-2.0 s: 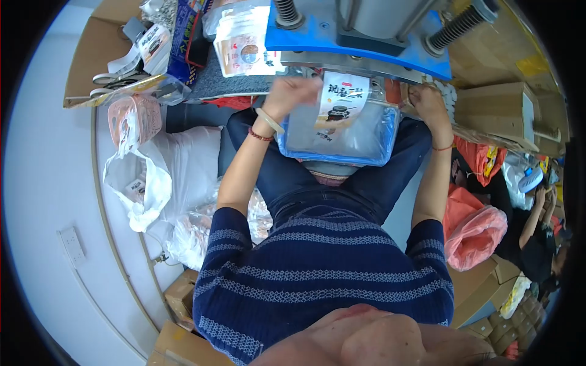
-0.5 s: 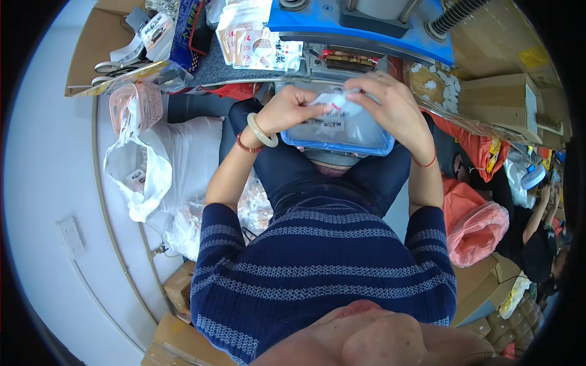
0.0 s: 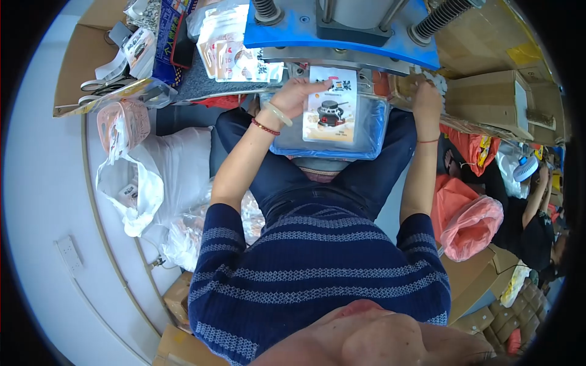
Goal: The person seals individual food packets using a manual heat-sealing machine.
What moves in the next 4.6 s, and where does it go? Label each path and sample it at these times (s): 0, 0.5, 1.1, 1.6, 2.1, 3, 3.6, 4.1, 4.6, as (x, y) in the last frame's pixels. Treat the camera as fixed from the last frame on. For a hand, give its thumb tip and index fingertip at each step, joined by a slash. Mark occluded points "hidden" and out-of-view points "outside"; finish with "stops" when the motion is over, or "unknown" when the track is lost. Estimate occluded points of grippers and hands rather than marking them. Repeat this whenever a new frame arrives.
white printed pouch: (251, 65) (253, 85) (324, 122) (329, 96) (329, 96) hidden hidden hidden hidden
white printed pouch: hidden hidden hidden hidden (244, 78) (318, 100) (323, 108) (333, 100) (311, 118)
small white plastic spout: hidden (370, 100) (336, 78) hidden hidden hidden hidden hidden hidden
small white plastic spout: hidden hidden hidden hidden (331, 108) (339, 104) (342, 88) hidden hidden
left hand: (325, 83)/(331, 86) (247, 99)/(253, 86) (318, 107)/(324, 107) (267, 66)/(260, 52) (254, 92)/(256, 79) (312, 97)/(318, 94) (321, 109)/(320, 106) (324, 84)/(328, 87) (257, 97)/(259, 80)
right hand: (415, 82)/(418, 78) (373, 107)/(373, 95) (364, 86)/(366, 75) (410, 74)/(412, 67) (338, 112)/(338, 101) (339, 110)/(337, 100) (349, 92)/(348, 81) (416, 75)/(420, 74) (419, 78)/(421, 70)

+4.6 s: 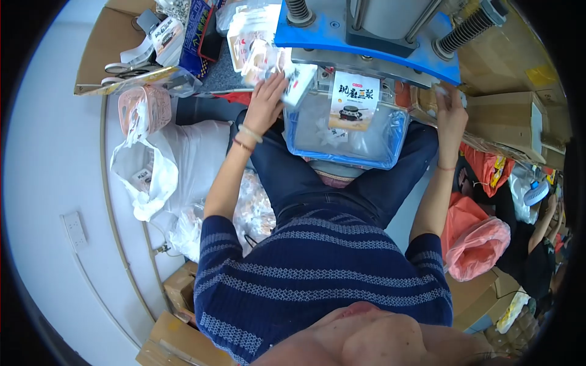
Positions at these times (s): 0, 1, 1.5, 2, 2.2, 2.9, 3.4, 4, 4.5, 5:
white printed pouch: (280, 73) (236, 59) (313, 105) (347, 121) (352, 109) (352, 103) (352, 103) hidden hidden hidden
white printed pouch: hidden hidden hidden hidden hidden (274, 76) (326, 113) (352, 107) (351, 101) (351, 101)
small white plastic spout: (440, 90) (343, 116) (352, 102) (361, 78) hidden hidden hidden hidden hidden hidden
small white plastic spout: hidden hidden hidden hidden hidden (461, 100) (366, 105) hidden hidden (359, 76)
left hand: (281, 97)/(285, 79) (246, 74)/(252, 58) (313, 109)/(314, 100) (344, 105)/(351, 106) (349, 91)/(355, 93) (276, 93)/(283, 78) (323, 117)/(324, 111) (346, 92)/(352, 96) (258, 45)/(238, 29) (298, 89)/(289, 64)
right hand: (440, 92)/(442, 85) (351, 122)/(353, 111) (358, 113)/(360, 102) (392, 98)/(393, 89) (425, 88)/(430, 79) (436, 99)/(443, 93) (363, 115)/(366, 102) (421, 94)/(427, 88) (436, 83)/(440, 74) (446, 92)/(447, 85)

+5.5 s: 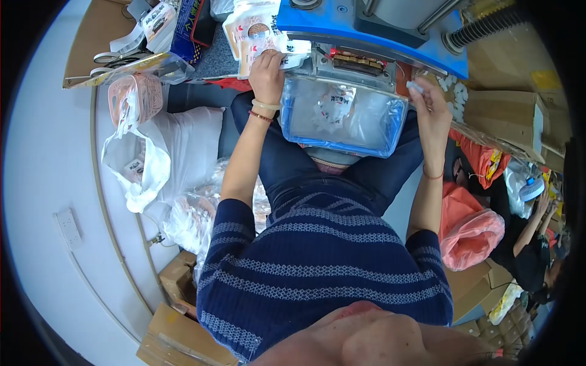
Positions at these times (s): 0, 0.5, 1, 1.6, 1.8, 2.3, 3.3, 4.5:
white printed pouch: (274, 56) (280, 62) (342, 102) (357, 98) (354, 92) (354, 92) hidden hidden
white printed pouch: hidden hidden (280, 60) (280, 60) (280, 60) (309, 87) (352, 115) (355, 85)
small white plastic spout: (415, 88) (370, 102) (367, 92) hidden hidden hidden hidden hidden
small white plastic spout: hidden hidden hidden hidden hidden (378, 106) (372, 76) (361, 63)
left hand: (277, 66)/(283, 54) (273, 75)/(284, 62) (334, 113)/(334, 109) (353, 82)/(357, 83) (312, 74)/(302, 59) (304, 94)/(303, 85) (348, 104)/(352, 104) (287, 86)/(290, 73)
right hand: (414, 90)/(416, 82) (370, 108)/(373, 98) (366, 101)/(368, 88) (437, 75)/(438, 69) (438, 75)/(441, 68) (380, 113)/(381, 100) (387, 82)/(390, 74) (363, 114)/(366, 100)

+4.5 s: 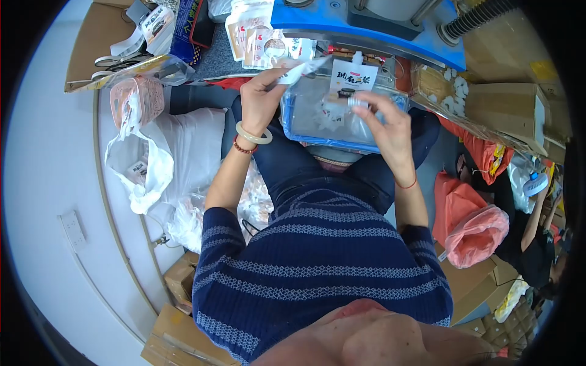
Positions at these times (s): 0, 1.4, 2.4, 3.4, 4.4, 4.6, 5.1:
white printed pouch: (300, 71) (352, 86) hidden hidden hidden hidden hidden
white printed pouch: (279, 50) (298, 75) (354, 88) (354, 88) hidden hidden hidden
white printed pouch: hidden hidden hidden (273, 59) (337, 123) (346, 111) (353, 87)
small white plastic spout: hidden hidden hidden (352, 111) (363, 104) (358, 69) hidden
left hand: (285, 84)/(288, 71) (283, 85)/(286, 75) (333, 71)/(335, 71) (272, 71)/(280, 60) (334, 124)/(337, 120) (342, 100)/(348, 97) (314, 66)/(309, 55)
right hand: (361, 109)/(364, 95) (400, 104)/(405, 94) (429, 65)/(428, 58) (356, 116)/(357, 107) (364, 106)/(364, 91) (390, 85)/(392, 72) (426, 83)/(429, 88)

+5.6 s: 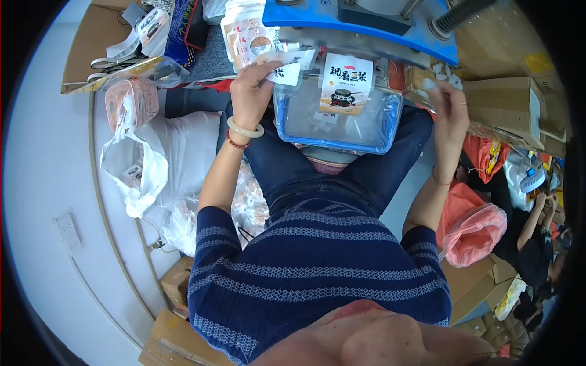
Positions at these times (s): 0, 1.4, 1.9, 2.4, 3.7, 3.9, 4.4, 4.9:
white printed pouch: (283, 68) (346, 72) (346, 72) hidden hidden hidden hidden hidden
white printed pouch: hidden (271, 63) (332, 84) (350, 92) (331, 99) (331, 99) hidden hidden
white printed pouch: hidden hidden hidden hidden (291, 69) (320, 86) (347, 90) (348, 83)
small white plastic spout: (428, 85) hidden (352, 57) hidden hidden hidden hidden hidden
small white plastic spout: hidden hidden hidden hidden (336, 107) (348, 79) hidden hidden
left hand: (270, 80)/(278, 66) (270, 80)/(275, 64) (314, 99)/(317, 90) (341, 74)/(349, 77) (272, 81)/(281, 67) (307, 88)/(312, 79) (345, 75)/(350, 77) (270, 78)/(272, 63)
right hand: (433, 92)/(432, 81) (443, 85)/(442, 74) (362, 86)/(357, 72) (420, 78)/(422, 73) (341, 109)/(342, 97) (350, 86)/(352, 72) (417, 76)/(419, 71) (432, 83)/(434, 74)

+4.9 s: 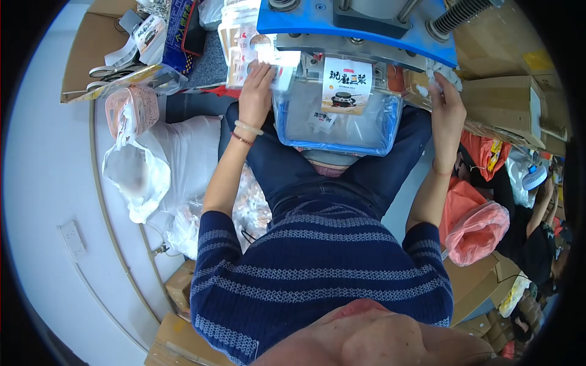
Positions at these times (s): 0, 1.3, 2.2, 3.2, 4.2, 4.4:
white printed pouch: (266, 70) (343, 88) (343, 88) hidden hidden hidden
white printed pouch: hidden hidden (304, 81) (329, 121) stops
white printed pouch: hidden hidden (259, 54) (259, 54) (310, 84) (326, 103)
left hand: (269, 84)/(270, 68) (286, 71)/(276, 51) (290, 89)/(295, 80) (282, 73)/(275, 54) (293, 93)/(299, 81) (317, 110)/(319, 105)
right hand: (431, 85)/(433, 76) (424, 80)/(427, 75) (348, 106)/(350, 92) (433, 79)/(435, 77) (349, 100)/(352, 85) (351, 93)/(350, 82)

